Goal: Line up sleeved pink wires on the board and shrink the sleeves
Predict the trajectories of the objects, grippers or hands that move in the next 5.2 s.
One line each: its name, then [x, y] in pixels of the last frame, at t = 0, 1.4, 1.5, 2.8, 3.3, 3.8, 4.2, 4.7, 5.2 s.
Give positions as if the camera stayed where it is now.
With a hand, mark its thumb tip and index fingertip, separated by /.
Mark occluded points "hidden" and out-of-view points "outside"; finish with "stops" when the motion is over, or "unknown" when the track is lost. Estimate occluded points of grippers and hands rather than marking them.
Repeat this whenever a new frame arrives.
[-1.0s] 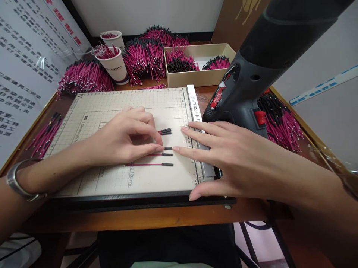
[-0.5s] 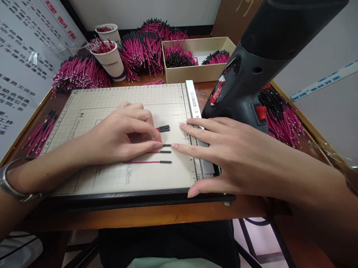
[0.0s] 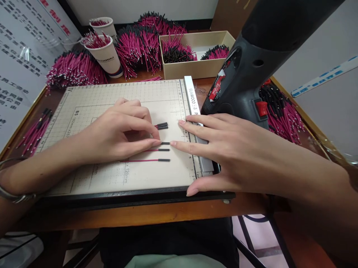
pink wire with black sleeve: [160, 144] [160, 144] [160, 144] [152, 144] stops
left hand: [160, 141]/[157, 145] [159, 141]/[156, 145] [159, 141]/[157, 144] [156, 128]/[153, 133] [156, 126]/[153, 131] [156, 120]/[151, 127] [155, 127]/[152, 132] [157, 128]/[153, 133] [157, 131]/[153, 134]
right hand: [184, 188]/[172, 143] [183, 189]/[172, 144] [183, 188]/[172, 144] [178, 172]/[175, 134] [178, 170]/[173, 133] [178, 165]/[173, 134] [175, 166]/[171, 131] [173, 174]/[175, 130] [176, 174]/[171, 136]

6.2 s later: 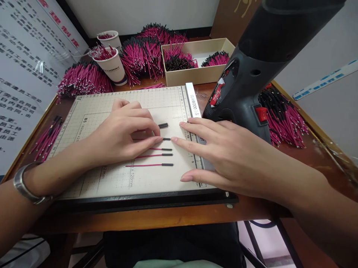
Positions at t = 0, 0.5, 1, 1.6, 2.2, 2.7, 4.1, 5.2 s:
left hand: [162, 138]/[157, 142] [162, 138]/[157, 141] [162, 140]/[155, 143] [163, 141]/[156, 143] [160, 125]/[154, 132] [160, 130]/[154, 135] stops
right hand: [181, 174]/[175, 139] [181, 175]/[174, 139] [182, 178]/[175, 141] [181, 174]/[177, 138] [180, 163]/[175, 131] [179, 164]/[173, 134] stops

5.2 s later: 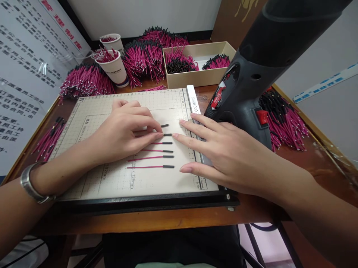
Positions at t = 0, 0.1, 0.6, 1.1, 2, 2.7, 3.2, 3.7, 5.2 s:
left hand: [162, 132]/[157, 137] [162, 132]/[157, 138] [162, 132]/[158, 137] [161, 129]/[156, 135] [164, 125]/[158, 129] stops
right hand: [180, 166]/[173, 135] [181, 166]/[173, 135] [179, 166]/[173, 136] [182, 160]/[177, 127] [174, 157]/[171, 128] [172, 158]/[169, 128] [171, 158]/[170, 128] [172, 159]/[171, 128] [174, 156]/[176, 128]

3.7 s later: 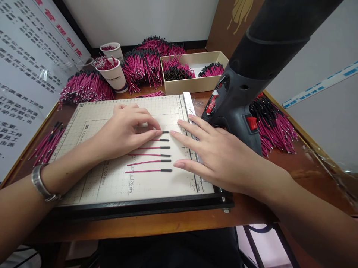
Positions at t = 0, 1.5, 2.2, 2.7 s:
black heat gun: [250, 75] [250, 75] [250, 75] [261, 59]
left hand: [161, 131]/[156, 134] [160, 130]/[156, 134] [161, 130]/[156, 135] [153, 120]/[147, 127]
right hand: [170, 163]/[168, 133] [171, 160]/[173, 133] [178, 161]/[176, 131] [230, 142]/[250, 114]

